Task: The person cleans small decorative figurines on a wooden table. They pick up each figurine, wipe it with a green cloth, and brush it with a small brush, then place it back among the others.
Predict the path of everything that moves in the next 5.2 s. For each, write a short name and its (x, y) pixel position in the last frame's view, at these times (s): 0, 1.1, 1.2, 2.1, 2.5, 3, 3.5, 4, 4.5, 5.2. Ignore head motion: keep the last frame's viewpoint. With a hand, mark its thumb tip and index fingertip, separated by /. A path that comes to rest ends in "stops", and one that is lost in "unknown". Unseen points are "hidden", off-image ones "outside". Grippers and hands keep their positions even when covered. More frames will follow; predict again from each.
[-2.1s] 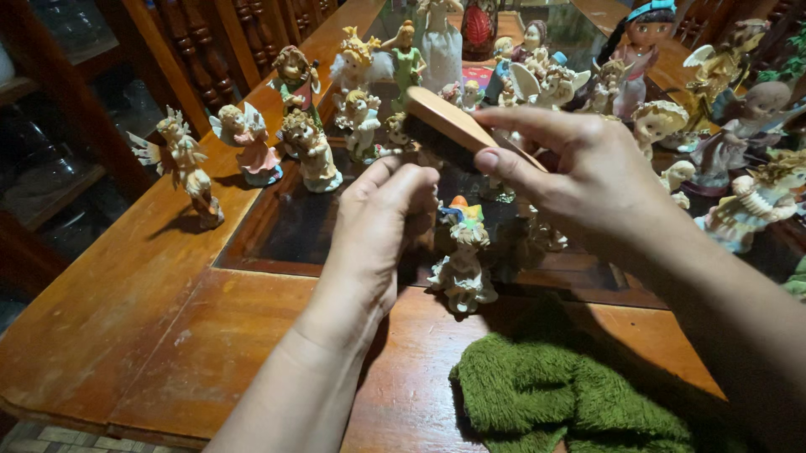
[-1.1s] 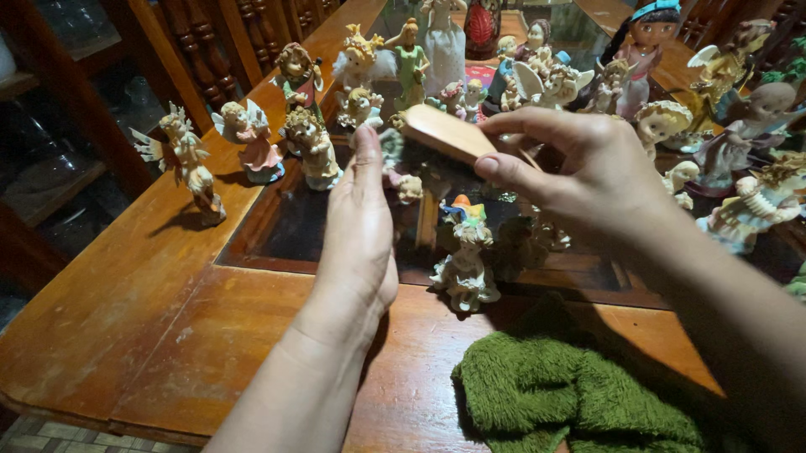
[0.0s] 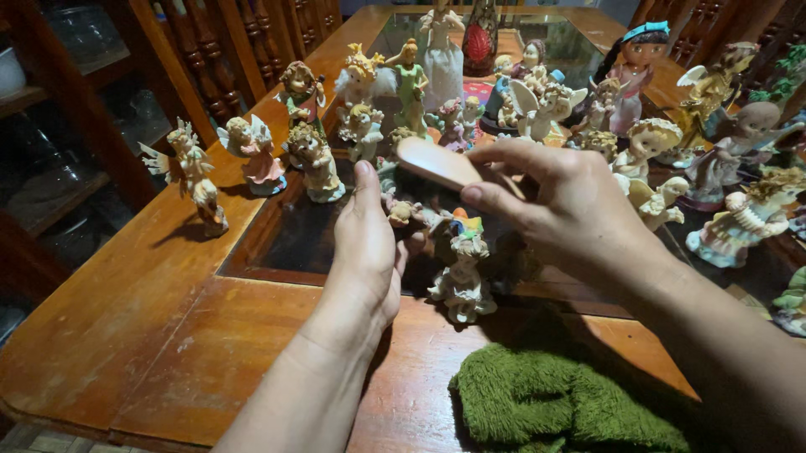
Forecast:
wooden brush with black bristles: (451, 170) (451, 170) (476, 146) (469, 145) (469, 138) (465, 143) (467, 152) (451, 166) (475, 147) (459, 158)
small pastel figurine with round base: (403, 208) (395, 204) (400, 197) (410, 178) (400, 174) (404, 186) (406, 190) (401, 192) (401, 185) (398, 178)
left hand: (358, 164)/(407, 172) (345, 162)/(394, 167) (349, 160)/(394, 168) (417, 171)/(400, 139) (374, 141)/(377, 135) (390, 159)/(387, 145) (399, 174)/(393, 158) (403, 171)/(391, 161) (402, 177)/(384, 163) (407, 192)/(381, 169)
right hand: (466, 199)/(464, 163) (481, 197)/(476, 167) (492, 173)/(486, 141) (493, 176)/(494, 141) (493, 164)/(484, 140) (495, 176)/(486, 152) (491, 184)/(488, 149) (481, 190)/(473, 160) (491, 175)/(494, 148) (483, 177)/(472, 156)

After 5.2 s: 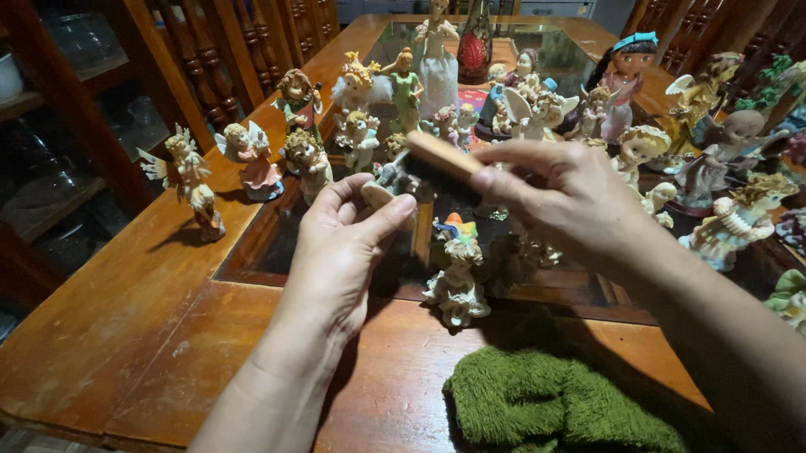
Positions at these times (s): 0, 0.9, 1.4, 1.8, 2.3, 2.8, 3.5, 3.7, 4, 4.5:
wooden brush with black bristles: (453, 165) (461, 157) (430, 192) (444, 184) (438, 172) (444, 172) (441, 173) (421, 192) (421, 192) (463, 159)
small pastel figurine with round base: (394, 184) (383, 195) (382, 218) (370, 201) (392, 214) (392, 211) (381, 209) (376, 219) (375, 220) (383, 214)
left hand: (402, 198)/(377, 175) (394, 203)/(367, 175) (364, 194)/(371, 190) (339, 192)/(351, 190) (366, 191)/(382, 201) (373, 188)/(386, 197) (356, 189)/(370, 191) (352, 190)/(367, 190) (350, 192)/(363, 194) (351, 197)/(372, 198)
right hand: (476, 183)/(466, 163) (477, 183)/(481, 154) (451, 205)/(444, 184) (473, 211)/(467, 185) (464, 197)/(458, 172) (465, 197)/(462, 173) (459, 197)/(469, 171) (448, 213)/(446, 184) (446, 211)/(437, 178) (487, 181)/(494, 170)

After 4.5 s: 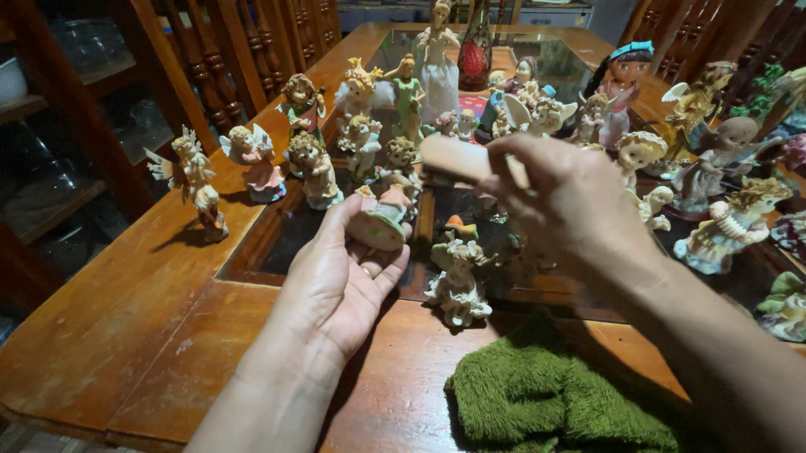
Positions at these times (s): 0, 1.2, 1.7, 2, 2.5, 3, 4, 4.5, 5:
wooden brush with black bristles: (463, 162) (425, 190) (426, 190) (424, 187) (442, 175) (413, 197) (412, 191) (437, 166) (420, 192)
small pastel figurine with round base: (384, 215) (353, 203) (358, 204) (365, 209) (377, 210) (377, 227) (374, 229) (380, 212) (365, 224)
left hand: (353, 199)/(374, 200) (323, 191)/(348, 185) (326, 192)/(342, 188) (343, 204)/(361, 196) (352, 196)/(377, 201) (350, 202)/(383, 209) (402, 239)/(395, 209) (396, 218)/(391, 231) (365, 207)/(373, 204)
right hand: (487, 183)/(494, 173) (446, 211)/(439, 188) (456, 204)/(451, 181) (445, 206)/(443, 177) (456, 197)/(456, 163) (437, 219)/(432, 186) (443, 212)/(438, 177) (467, 195)/(466, 166) (450, 218)/(440, 183)

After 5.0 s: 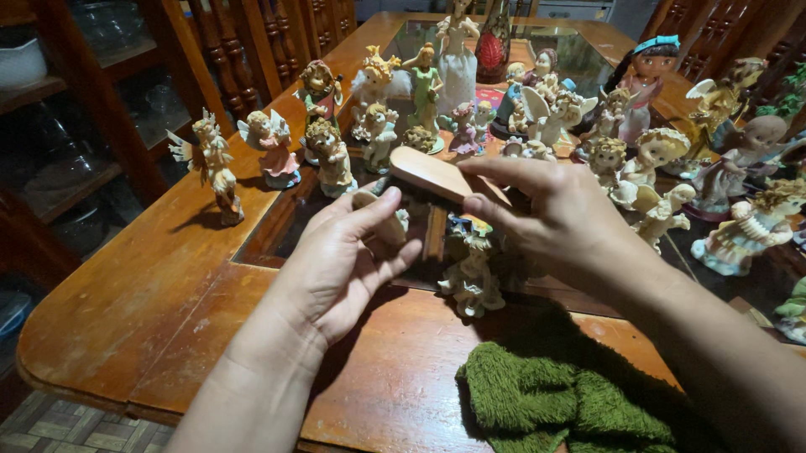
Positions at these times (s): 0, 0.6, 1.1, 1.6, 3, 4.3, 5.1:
wooden brush with black bristles: (441, 179) (436, 179) (452, 174) (433, 176) (418, 204) (448, 177) (450, 175)
small pastel figurine with round base: (384, 209) (377, 202) (367, 184) (365, 190) (359, 174) (386, 175) (386, 189)
left hand: (386, 192)/(393, 189) (359, 176)/(373, 180) (322, 164)/(364, 166) (328, 168)/(379, 164) (349, 185)/(358, 173) (392, 187)/(387, 179) (397, 203)/(388, 203)
right hand: (470, 206)/(461, 171) (467, 200)/(459, 170) (477, 199)/(472, 160) (466, 199)/(454, 160) (454, 224)/(437, 187) (473, 199)/(470, 164) (486, 197)/(478, 167)

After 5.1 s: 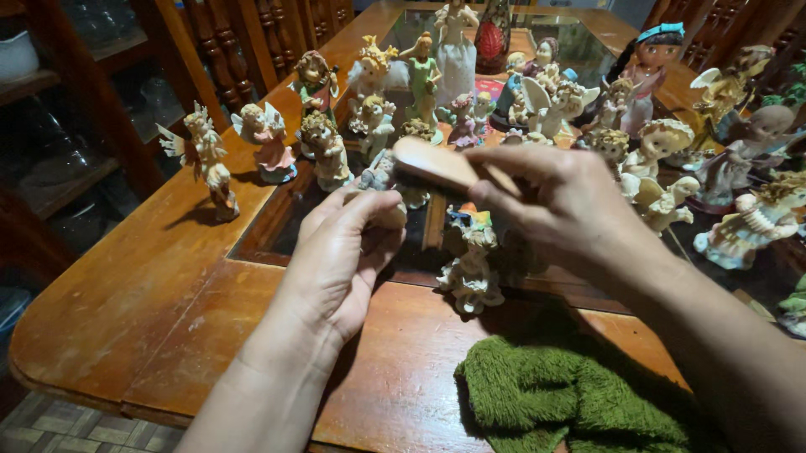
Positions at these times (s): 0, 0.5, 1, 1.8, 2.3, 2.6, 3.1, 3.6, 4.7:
wooden brush with black bristles: (446, 167) (462, 139) (412, 169) (436, 160) (436, 160) (475, 131) (474, 137) (418, 165) (443, 144)
small pastel figurine with round base: (380, 182) (392, 183) (382, 199) (389, 188) (390, 189) (386, 179) (337, 184) (352, 183) (361, 180)
left hand: (391, 197)/(383, 197) (392, 198)/(384, 194) (400, 212)/(397, 184) (403, 201)/(401, 182) (407, 204)/(406, 194) (398, 205)/(392, 185) (371, 208)/(332, 169) (386, 203)/(360, 171) (386, 194)/(376, 186)
right hand: (483, 191)/(474, 159) (483, 167)/(478, 135) (464, 200)/(440, 173) (465, 186)/(461, 150) (469, 188)/(459, 158) (500, 163)/(500, 133) (500, 170)/(496, 140) (480, 198)/(447, 155) (486, 160)/(470, 135)

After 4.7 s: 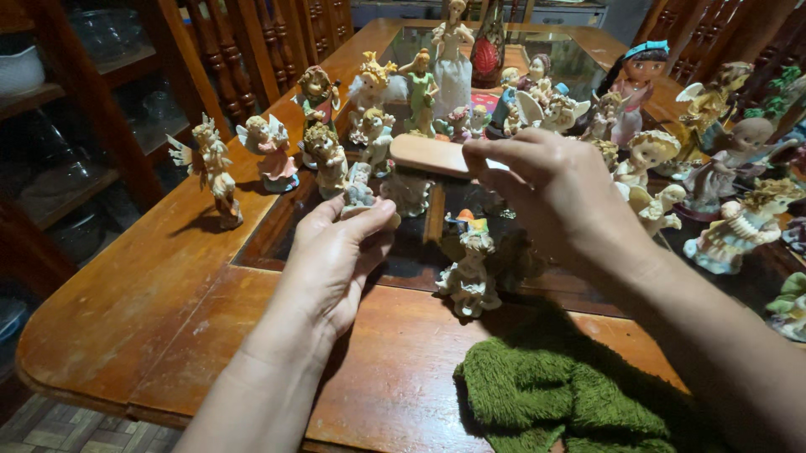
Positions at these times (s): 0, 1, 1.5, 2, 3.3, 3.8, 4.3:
wooden brush with black bristles: (441, 159) (418, 177) (417, 176) (424, 168) (407, 183) (435, 155) (420, 166)
small pastel figurine with round base: (363, 193) (363, 196) (365, 199) (365, 196) (367, 222) (369, 212) (365, 199)
left hand: (386, 205)/(377, 198) (396, 208)/(388, 193) (392, 206)/(385, 190) (391, 205)/(385, 193) (400, 229)/(368, 192) (395, 225)/(378, 198) (375, 209)/(368, 208)
right hand: (480, 174)/(465, 150) (461, 196)/(435, 168) (465, 188)/(445, 159) (466, 176)/(451, 148) (454, 202)/(438, 177) (466, 167)/(455, 140) (457, 182)/(447, 153)

